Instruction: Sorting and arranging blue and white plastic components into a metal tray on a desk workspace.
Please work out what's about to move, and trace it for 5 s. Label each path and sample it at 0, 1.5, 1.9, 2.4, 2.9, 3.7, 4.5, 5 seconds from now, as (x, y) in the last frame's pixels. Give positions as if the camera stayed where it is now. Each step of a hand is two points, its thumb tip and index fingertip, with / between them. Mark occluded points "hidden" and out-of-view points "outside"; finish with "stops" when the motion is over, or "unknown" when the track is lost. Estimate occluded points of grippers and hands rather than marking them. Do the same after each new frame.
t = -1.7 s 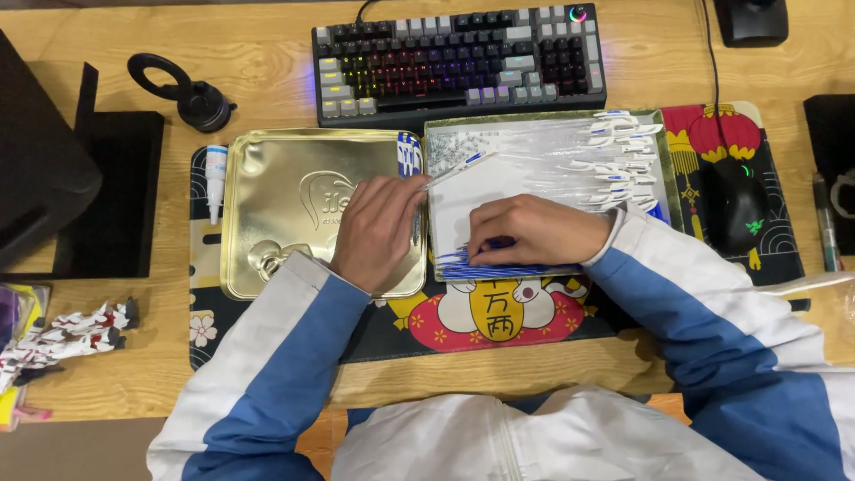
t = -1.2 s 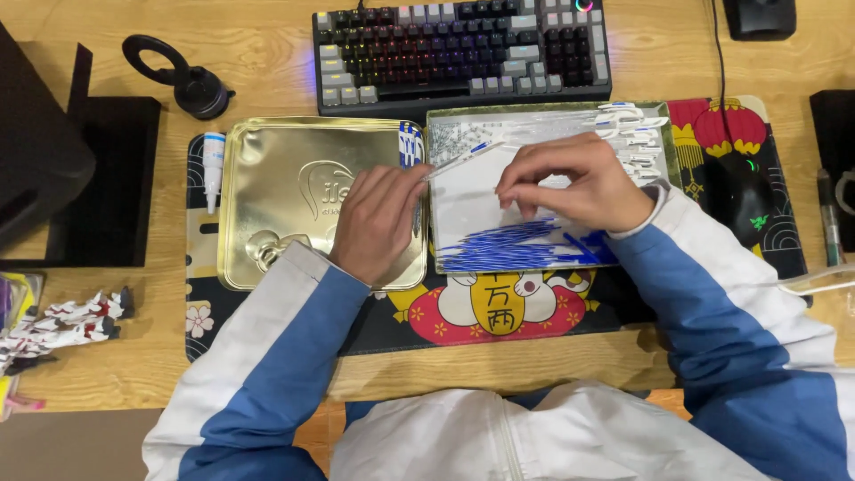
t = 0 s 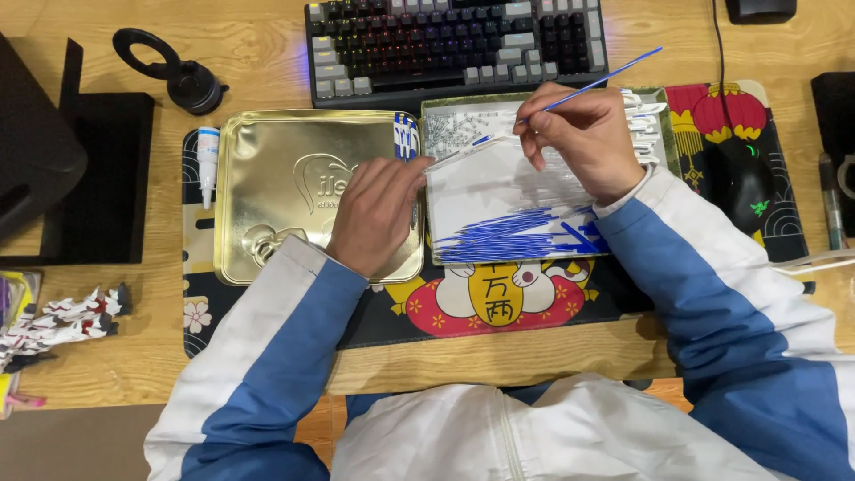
clear pen barrel with white clip: (458, 154) (463, 151) (465, 155) (459, 167) (456, 168) (465, 168) (467, 172) (473, 175)
thin blue ink refill: (588, 87) (572, 116) (566, 110) (561, 107) (455, 170) hidden hidden hidden
blue pen plunger: hidden hidden hidden hidden hidden (602, 226) (603, 205) (560, 144)
left hand: (418, 182)/(429, 163) (420, 183)/(433, 165) (426, 186)/(437, 169) (425, 188)/(437, 174) (427, 188)/(435, 174) (431, 189)/(436, 174) (434, 193)/(440, 175) (434, 192)/(444, 177)
right hand: (533, 117)/(519, 117) (513, 134)/(503, 120) (513, 136)/(499, 125) (507, 151)/(485, 139) (511, 183)/(499, 171) (606, 237)/(608, 241) (594, 217)/(592, 208) (546, 148)/(540, 145)

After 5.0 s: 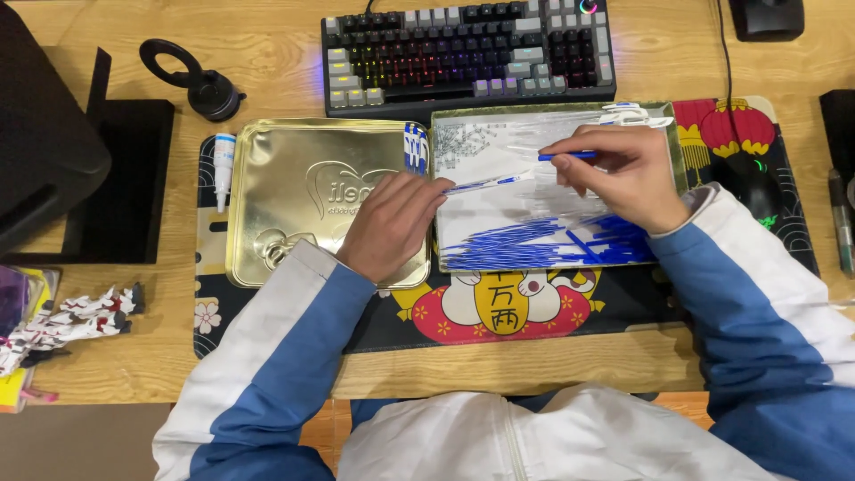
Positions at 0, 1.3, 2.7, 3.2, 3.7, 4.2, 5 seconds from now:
clear pen barrel with white clip: (481, 184) (489, 191) (488, 185) (484, 178) (484, 191) (457, 184) (475, 204)
blue pen plunger: (566, 156) (563, 181) (537, 176) (534, 168) (543, 186) (527, 177) (514, 202)
left hand: (442, 200)/(453, 186) (442, 202)/(455, 188) (443, 201)/(458, 182) (436, 196)/(450, 182) (434, 202)/(452, 189) (405, 194)/(421, 184) (427, 213)/(445, 197)
right hand: (553, 159)/(548, 157) (539, 189)/(547, 181) (550, 171)/(523, 166) (556, 159)/(540, 160) (540, 178)/(537, 208) (547, 167)/(540, 196) (524, 195)/(519, 225)

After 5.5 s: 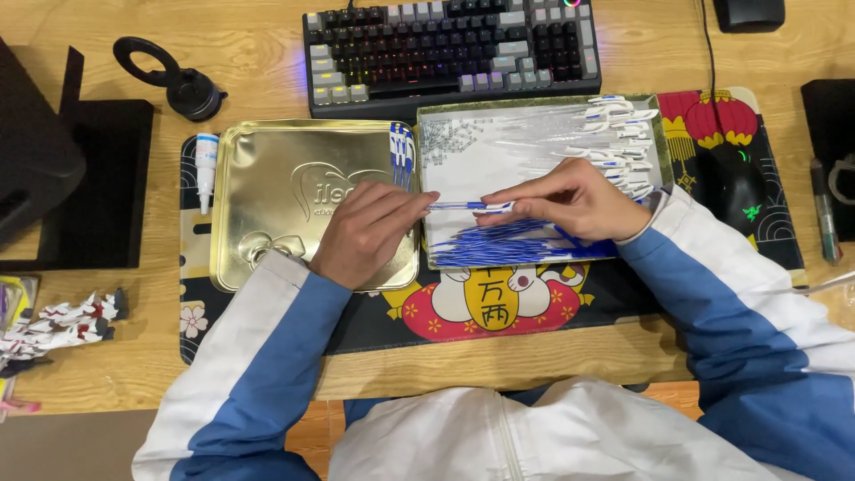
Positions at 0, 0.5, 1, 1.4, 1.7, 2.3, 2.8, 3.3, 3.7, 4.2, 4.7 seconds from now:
clear pen barrel with white clip: (465, 206) (478, 217) (482, 211) (485, 205) (406, 151) (364, 169) (377, 174) (390, 174) stops
left hand: (418, 214)/(436, 197) (431, 221)/(448, 206) (439, 221)/(450, 207) (440, 223)/(452, 203) (401, 195)/(404, 157) (376, 201)/(355, 159) (393, 201)/(369, 170) (398, 201)/(386, 168) (399, 199)/(388, 165) (396, 195)/(385, 155) (394, 192)/(387, 154)
right hand: (521, 206)/(485, 201) (517, 225)/(491, 221) (499, 218)/(496, 214) (500, 200)/(495, 189) (528, 162)/(500, 151) (529, 187)/(494, 170) (521, 189)/(488, 187) (516, 188)/(486, 186) (546, 155)/(541, 140) (563, 160)/(561, 143) (574, 152)/(580, 136)

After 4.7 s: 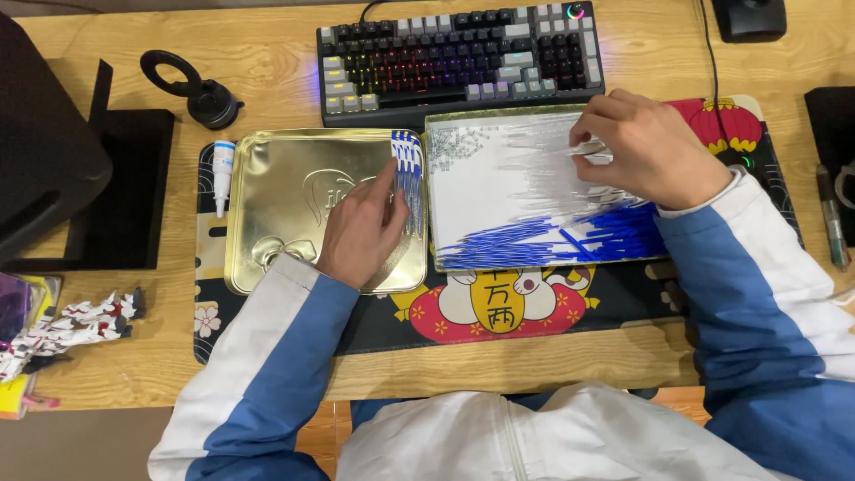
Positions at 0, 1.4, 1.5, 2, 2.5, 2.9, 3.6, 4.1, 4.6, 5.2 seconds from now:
clear pen barrel with white clip: (568, 152) (441, 177) (442, 176) (441, 174) stops
small metal spring: hidden hidden hidden hidden (462, 176) (463, 182) (464, 167) (480, 149) hidden hidden
left hand: (402, 196)/(395, 159) (416, 197)/(423, 181) (417, 196)/(425, 180) (416, 196)/(422, 179) stops
right hand: (577, 157)/(583, 141) (455, 190)/(459, 181) (454, 197)/(454, 182) (457, 206)/(457, 177) (467, 179)/(462, 180) (463, 184)/(461, 184) (475, 173)/(465, 170) (490, 144)/(475, 137) (488, 148)/(473, 141) (486, 152)/(468, 145)

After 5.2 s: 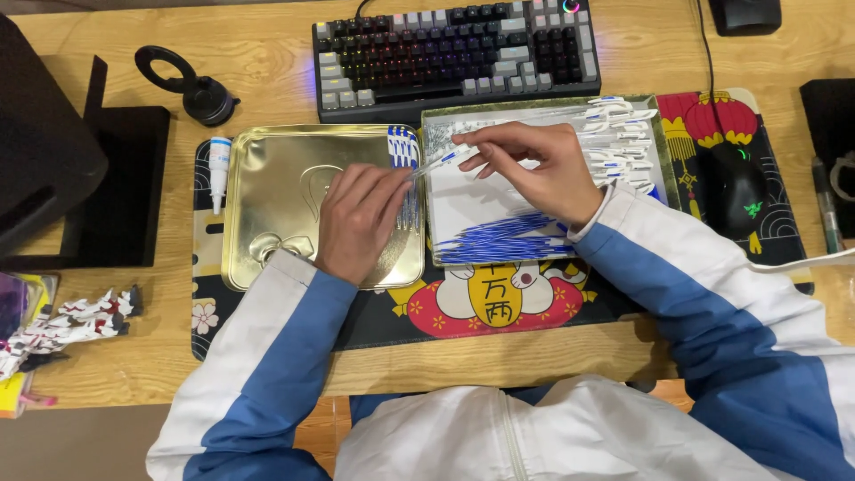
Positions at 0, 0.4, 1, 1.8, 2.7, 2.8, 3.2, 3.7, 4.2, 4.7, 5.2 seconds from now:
thin blue ink refill: hidden hidden (484, 241) (501, 191) (532, 135) (529, 137) (534, 131) (430, 177) hidden hidden hidden
right hand: (481, 145)/(463, 139) (469, 179)/(448, 137) (467, 251)/(470, 247) (481, 173)/(472, 165) (493, 136)/(474, 130) (488, 142)/(469, 131) (490, 137)/(476, 137) (526, 201)/(512, 199) (616, 230)/(607, 227) (620, 238)/(624, 237) (627, 238)/(631, 234)

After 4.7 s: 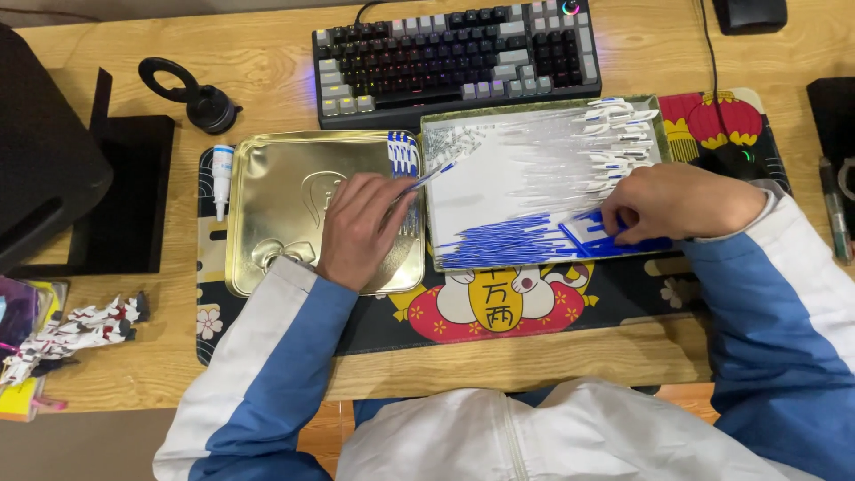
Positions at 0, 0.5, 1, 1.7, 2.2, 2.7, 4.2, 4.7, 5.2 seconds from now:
clear pen barrel with white clip: (430, 176) (432, 174) (440, 182) (449, 190) (452, 193) (454, 190) (467, 213) (465, 211) (364, 173)
blue pen plunger: (617, 234) (622, 229) (552, 208) (526, 168) (521, 175) (522, 174) (510, 212) (510, 208) (372, 135)
left hand: (414, 201)/(413, 180) (413, 201)/(412, 180) (420, 207)/(421, 186) (423, 211)/(433, 194) (425, 211)/(435, 195) (424, 208)/(433, 195) (431, 224)/(441, 209) (429, 223)/(439, 208) (366, 191)/(359, 167)
right hand: (621, 242)/(625, 241) (628, 242)/(632, 238) (569, 213)/(549, 204) (528, 174)/(520, 165) (523, 182)/(517, 172) (523, 181)/(519, 176) (502, 227)/(487, 210) (482, 219)/(472, 197) (508, 186)/(480, 161)

